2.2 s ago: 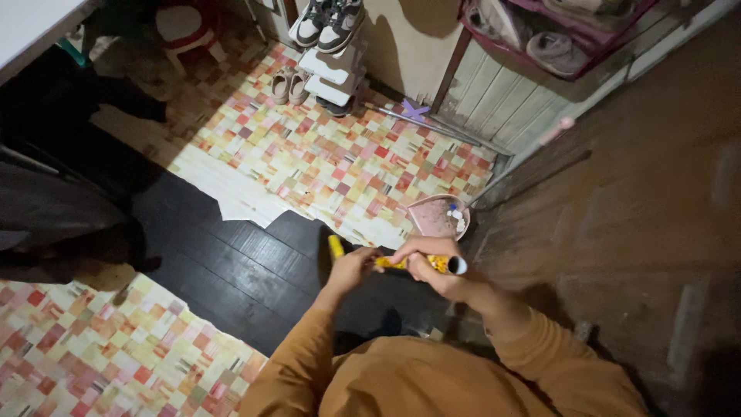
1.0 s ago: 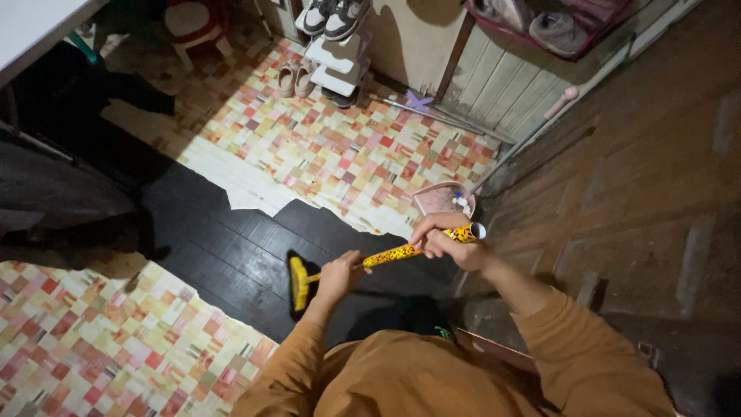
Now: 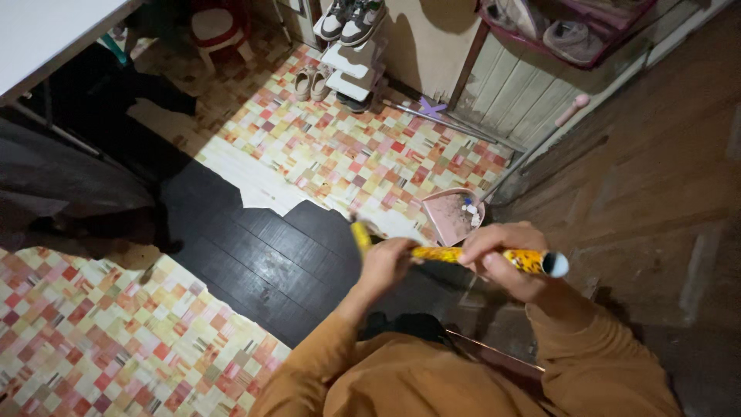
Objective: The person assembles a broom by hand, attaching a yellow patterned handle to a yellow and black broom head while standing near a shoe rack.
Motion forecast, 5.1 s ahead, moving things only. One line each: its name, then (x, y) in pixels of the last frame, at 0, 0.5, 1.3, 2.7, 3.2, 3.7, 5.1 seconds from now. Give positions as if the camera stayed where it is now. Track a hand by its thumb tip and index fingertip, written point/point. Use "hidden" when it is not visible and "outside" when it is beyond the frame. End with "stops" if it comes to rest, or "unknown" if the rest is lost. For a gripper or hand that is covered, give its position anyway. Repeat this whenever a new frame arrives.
yellow broom with patterned handle: (419, 253) (344, 278) (408, 244) (370, 257) (410, 244) (420, 245) (421, 223)
left hand: (416, 258)/(417, 245) (339, 287)/(335, 278) (407, 251)/(404, 239) (367, 266)/(361, 258) (414, 257)/(411, 238) (416, 256)/(420, 242) (417, 231)/(422, 221)
right hand: (491, 259)/(475, 261) (399, 245)/(389, 246) (435, 244)/(421, 250) (413, 212)/(406, 207) (427, 252)/(419, 251) (450, 269)/(437, 268) (419, 253)/(407, 251)

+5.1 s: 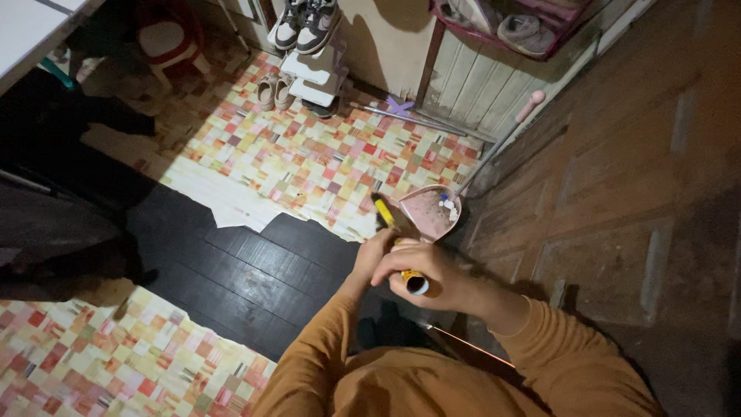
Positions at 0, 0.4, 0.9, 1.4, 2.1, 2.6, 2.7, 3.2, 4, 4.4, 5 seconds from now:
yellow broom with patterned handle: (397, 242) (393, 243) (329, 275) (381, 251) (385, 250) (326, 291) (329, 285) (391, 253) (353, 253) (340, 264) (388, 255)
left hand: (396, 246)/(400, 236) (386, 251)/(389, 237) (324, 285)/(326, 275) (380, 257)/(379, 248) (381, 258)/(378, 242) (324, 294)/(322, 284) (328, 290)/(325, 280) (393, 252)/(399, 245) (346, 262)/(345, 251) (337, 267)/(337, 259) (392, 252)/(395, 246)
right hand: (393, 281)/(381, 280) (433, 248)/(422, 245) (377, 252)/(368, 252) (398, 263)/(387, 266) (413, 243)/(407, 233) (358, 282)/(348, 280) (365, 277)/(353, 275) (400, 294)/(383, 296) (396, 214)/(390, 211) (367, 253)/(357, 252) (386, 301)/(371, 302)

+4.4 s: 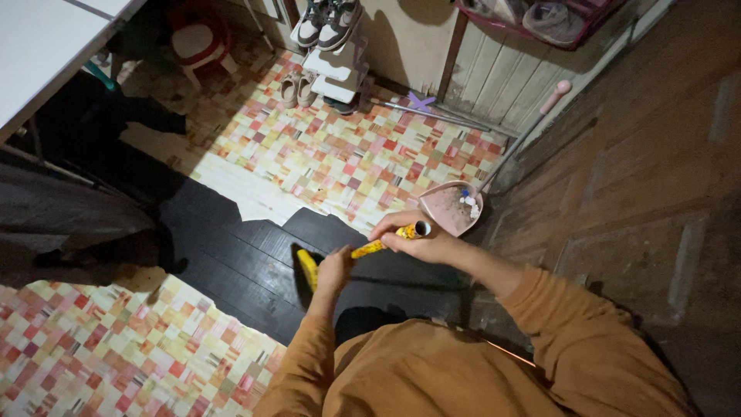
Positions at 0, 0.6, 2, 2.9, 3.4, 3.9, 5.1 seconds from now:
yellow broom with patterned handle: (358, 253) (405, 244) (395, 247) (369, 247) (370, 261) (421, 234) (387, 257)
left hand: (355, 256)/(355, 248) (410, 241)/(413, 236) (399, 257)/(397, 244) (363, 258)/(365, 244) (366, 263)/(367, 254) (423, 247)/(424, 236) (388, 263)/(381, 253)
right hand: (384, 242)/(373, 240) (401, 289)/(386, 289) (408, 261)/(393, 260) (412, 224)/(405, 222) (394, 261)/(382, 258) (391, 289)/(375, 282) (412, 251)/(399, 251)

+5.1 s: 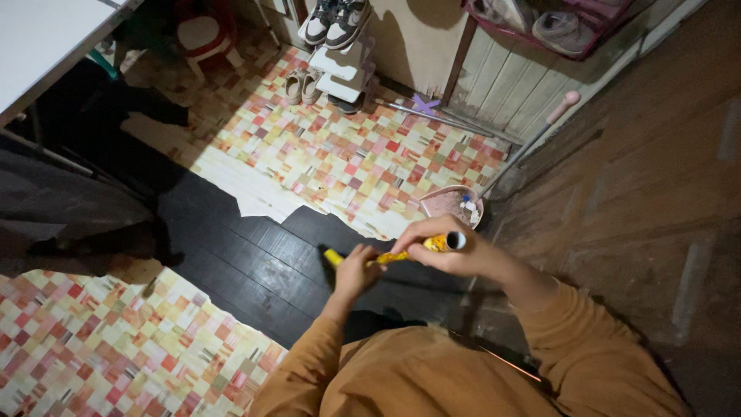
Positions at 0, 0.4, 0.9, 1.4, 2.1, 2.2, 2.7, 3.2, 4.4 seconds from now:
yellow broom with patterned handle: (384, 258) (423, 246) (414, 242) (347, 270) (419, 238) (429, 228) (411, 236) (349, 274) (390, 249)
left hand: (384, 265)/(378, 255) (420, 251)/(425, 234) (401, 253)/(407, 238) (341, 274)/(342, 265) (414, 243)/(419, 225) (425, 234)/(428, 220) (404, 243)/(404, 230) (343, 278)/(346, 270) (383, 260)/(384, 245)
right hand: (411, 253)/(398, 253) (417, 293)/(402, 291) (480, 230)/(467, 221) (384, 245)/(375, 246) (433, 260)/(419, 258) (432, 256)/(421, 254) (467, 227)/(454, 220) (385, 248)/(375, 248) (454, 211)/(443, 210)

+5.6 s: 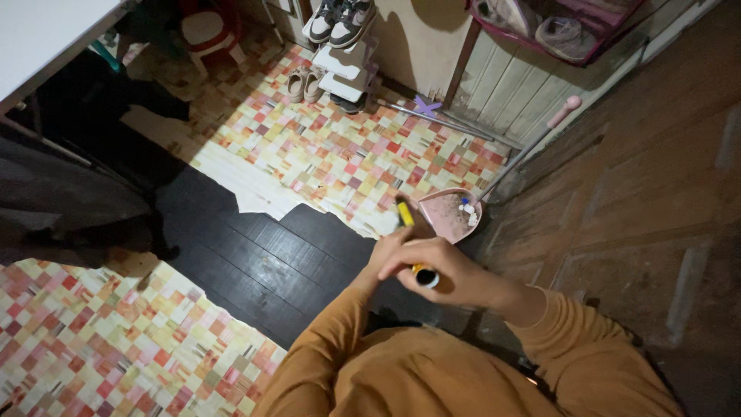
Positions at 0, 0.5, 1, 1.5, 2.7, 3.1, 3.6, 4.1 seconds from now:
yellow broom with patterned handle: (413, 239) (405, 245) (345, 266) (398, 250) (341, 268) (387, 250) (411, 239) (343, 266)
left hand: (415, 245)/(414, 234) (397, 254)/(399, 240) (341, 274)/(341, 264) (399, 253)/(400, 239) (333, 272)/(335, 264) (387, 256)/(388, 247) (410, 243)/(412, 232) (338, 275)/(336, 266)
right hand: (399, 277)/(386, 275) (455, 234)/(454, 218) (382, 238)/(374, 237) (406, 265)/(394, 266) (370, 260)/(361, 257) (397, 269)/(384, 263) (429, 256)/(416, 250) (385, 244)/(375, 241)

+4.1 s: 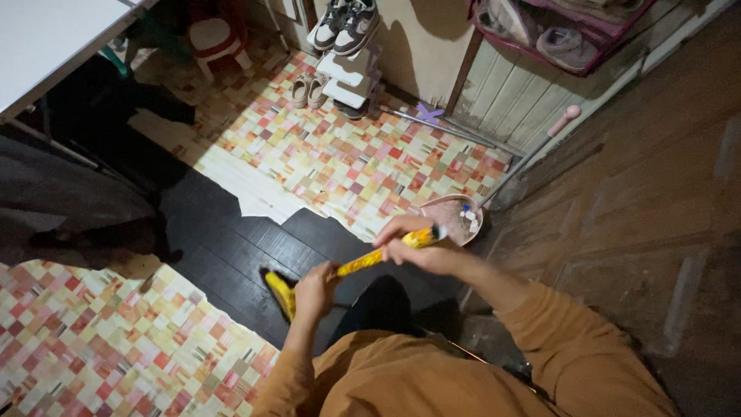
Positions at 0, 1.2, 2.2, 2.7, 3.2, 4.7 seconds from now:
yellow broom with patterned handle: (345, 269) (411, 246) (375, 269) (404, 249) (405, 247) (445, 235)
left hand: (340, 278)/(338, 268) (409, 255)/(407, 243) (374, 276)/(368, 268) (406, 254)/(406, 240) (397, 251)/(397, 233) (440, 245)/(441, 230)
right hand: (387, 247)/(376, 244) (432, 257)/(421, 250) (396, 261)/(385, 259) (388, 288)/(375, 286) (417, 248)/(403, 237) (461, 251)/(453, 232)

